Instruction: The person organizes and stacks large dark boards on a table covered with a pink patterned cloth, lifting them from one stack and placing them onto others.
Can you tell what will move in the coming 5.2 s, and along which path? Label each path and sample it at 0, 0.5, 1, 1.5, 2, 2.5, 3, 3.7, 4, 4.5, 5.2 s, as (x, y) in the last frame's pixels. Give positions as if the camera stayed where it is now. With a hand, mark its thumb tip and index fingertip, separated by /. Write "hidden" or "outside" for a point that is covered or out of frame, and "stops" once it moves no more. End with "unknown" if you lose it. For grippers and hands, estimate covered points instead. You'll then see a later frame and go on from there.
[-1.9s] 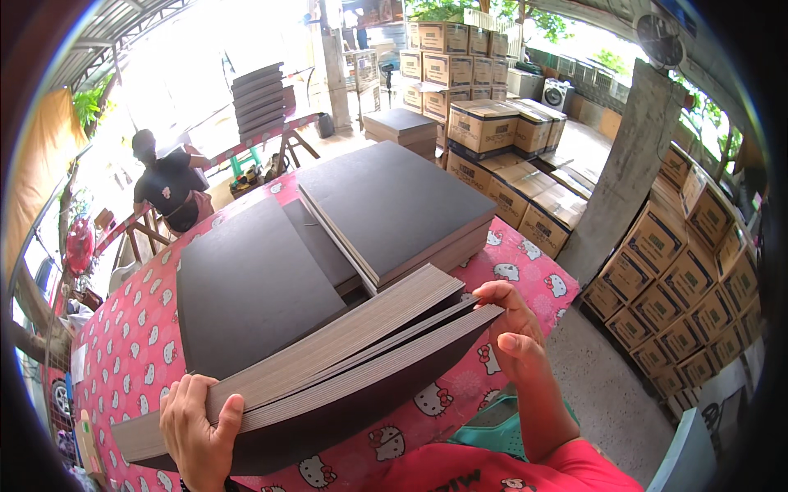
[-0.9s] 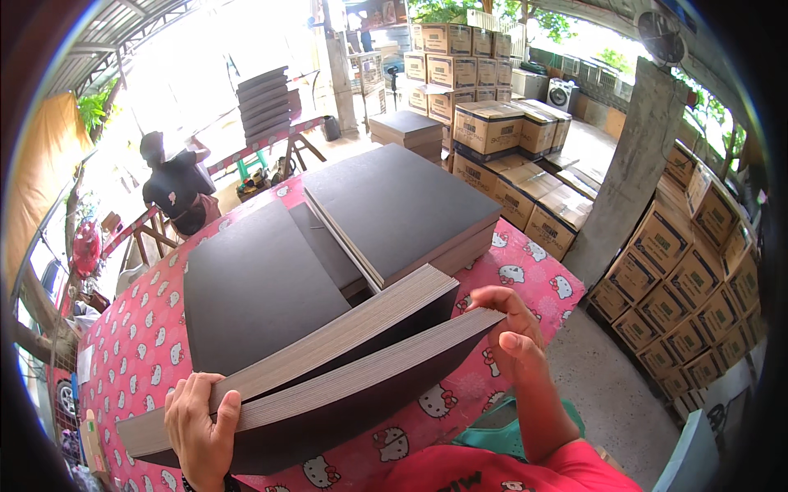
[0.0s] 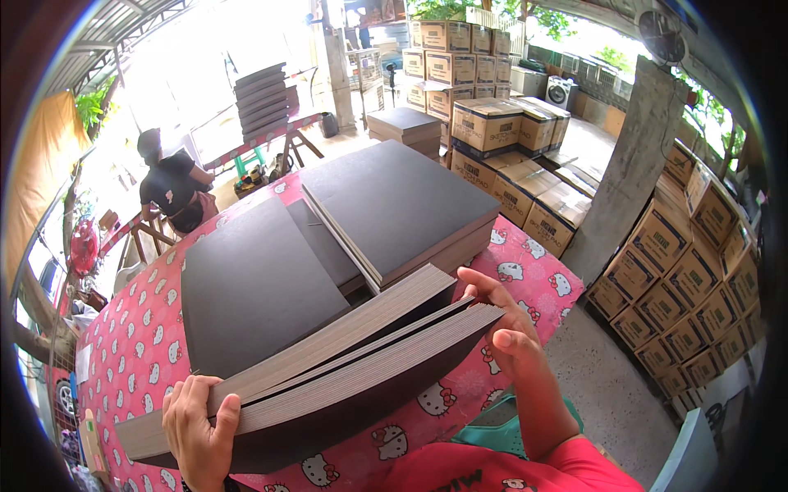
thin bundle of dark boards: (330, 342) (327, 344) (321, 344) (335, 355) (330, 346) (332, 347) (331, 343) (328, 341) (325, 341) (320, 344) (308, 347)
left hand: (235, 395)/(216, 390) (233, 397)/(214, 391) (238, 401)/(219, 390) (227, 400)/(223, 394) (221, 390)/(220, 391) (225, 384)/(220, 392) (225, 384)/(219, 392) (226, 384)/(220, 392) (227, 382)/(220, 392) (227, 384)/(221, 391) (295, 476)/(250, 415)
right hand: (496, 341)/(462, 275) (491, 348)/(461, 281) (490, 323)/(460, 287) (479, 347)/(475, 303) (477, 330)/(469, 296) (491, 332)/(457, 279) (483, 338)/(461, 282) (487, 342)/(460, 282) (491, 333)/(457, 277) (492, 340)/(458, 288) (448, 259)/(428, 277)

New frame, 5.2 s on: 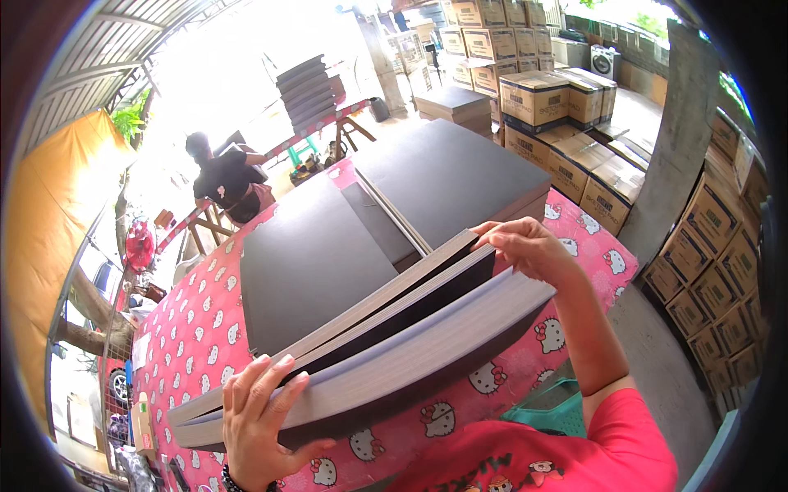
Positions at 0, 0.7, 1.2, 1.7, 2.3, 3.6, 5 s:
thick bundle of dark boards: (388, 375) (392, 387) (411, 411) (424, 426) (413, 418) (391, 387) (319, 263)
thin bundle of dark boards: (363, 317) (362, 322) (338, 321) (452, 242) (513, 222) (496, 205) (496, 205)
left hand: (337, 439)/(302, 378) (343, 435)/(314, 377) (351, 449)/(306, 424) (347, 464)/(307, 435) (341, 463)/(306, 449) (273, 454)/(207, 473) (233, 274)/(225, 284)
right hand: (495, 231)/(477, 250) (485, 290)/(460, 246) (418, 258)/(414, 244) (576, 179)/(573, 157) (606, 141)/(598, 138) (505, 349)/(509, 319) (338, 177)/(355, 161)

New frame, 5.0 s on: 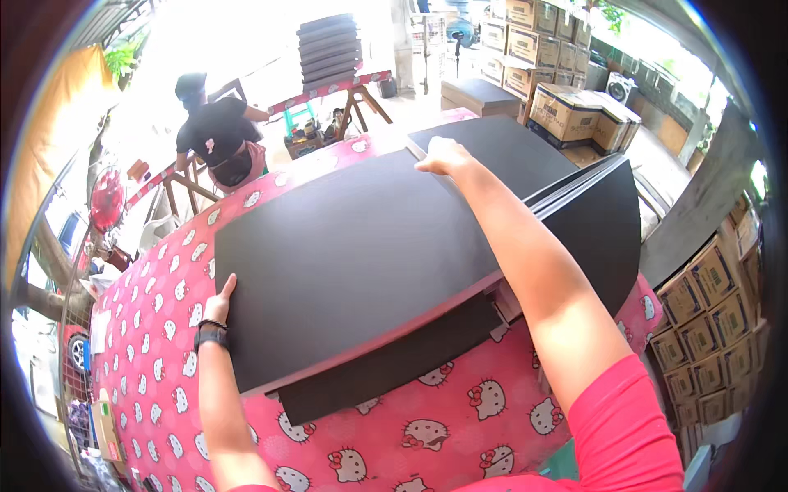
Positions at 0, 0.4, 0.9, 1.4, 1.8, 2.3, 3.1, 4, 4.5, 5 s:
thick bundle of dark boards: (351, 264) (343, 249) stops
thin bundle of dark boards: (591, 234) (582, 292) (568, 292) (577, 265) (536, 281) (501, 374) (432, 437) (433, 466) stops
thick bundle of dark boards: (505, 154) (505, 154) (505, 154) (505, 154) (505, 154) (505, 154) (505, 154) (534, 200) (544, 203) (613, 276)
left hand: (226, 267)/(210, 275) (189, 290)/(180, 291) (547, 322)/(517, 309) (557, 315)/(539, 308) (506, 422)/(465, 394) outside/(389, 481) (340, 485)/(317, 486) (519, 315)/(502, 281) (514, 315)/(514, 283) (618, 325)/(600, 319)
right hand: (410, 158)/(429, 142) (615, 199)/(618, 173) (628, 265)/(638, 255) (650, 231)/(637, 230) (652, 282)/(652, 270) (638, 335)/(630, 320) (614, 252)/(612, 248) (601, 205)/(597, 214) (616, 205)/(609, 209) (674, 329)/(660, 326)

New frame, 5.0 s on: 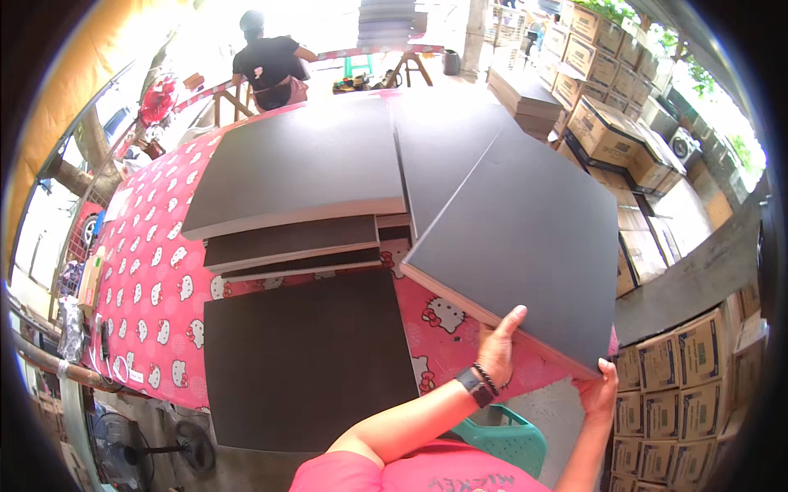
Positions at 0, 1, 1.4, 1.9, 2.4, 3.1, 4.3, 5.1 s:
thick bundle of dark boards: (523, 246) (208, 479) (266, 415) (265, 410) (126, 386) (170, 377) (157, 361) (123, 378)
left hand: (520, 308)/(508, 297) (216, 396)/(220, 394) (216, 388)/(226, 390) (228, 388)/(235, 384) (145, 391)/(137, 363) (134, 377)/(138, 360) (102, 353)/(81, 294) (129, 338)/(131, 325)
right hand: (606, 359)/(590, 349) (393, 467)/(401, 457) (372, 471)/(376, 461) (411, 336)/(434, 330) (412, 359)/(436, 300) (352, 379)/(362, 323) (364, 368)/(368, 338) (346, 430)/(401, 342)

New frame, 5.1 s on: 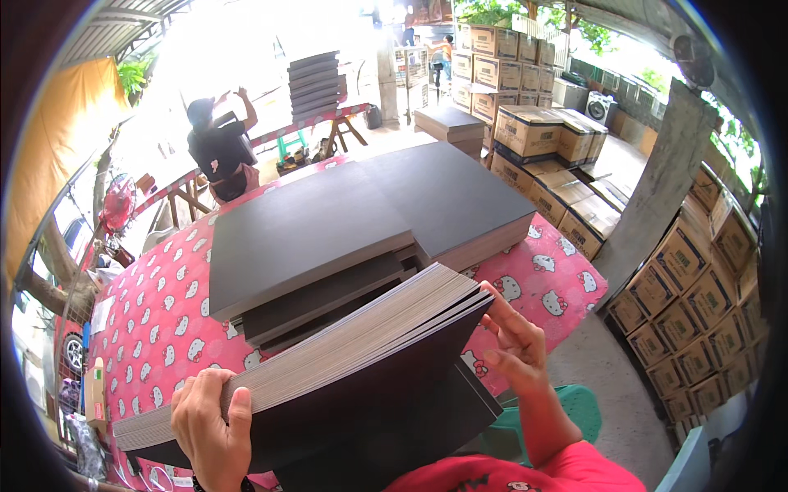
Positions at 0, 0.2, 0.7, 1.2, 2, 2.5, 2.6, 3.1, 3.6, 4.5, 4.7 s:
right hand: (485, 358)/(488, 284) (483, 363)/(491, 286) (481, 368)/(495, 291) (480, 369)/(500, 291) (490, 363)/(489, 284) (504, 358)/(505, 304) (510, 360)/(502, 303) (496, 367)/(485, 282) (494, 362)/(486, 282) (504, 361)/(487, 286) (502, 365)/(490, 289)

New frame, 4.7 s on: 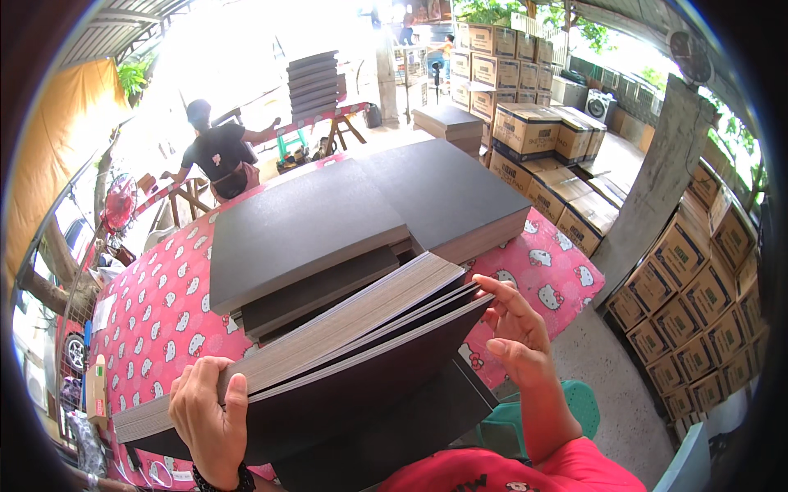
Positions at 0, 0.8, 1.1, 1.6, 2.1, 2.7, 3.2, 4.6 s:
right hand: (489, 349)/(478, 275) (489, 301)/(478, 293) (517, 318)/(476, 288) (515, 323)/(468, 266) (496, 337)/(472, 273) (489, 335)/(475, 278) (484, 341)/(473, 272) (478, 345)/(470, 275)

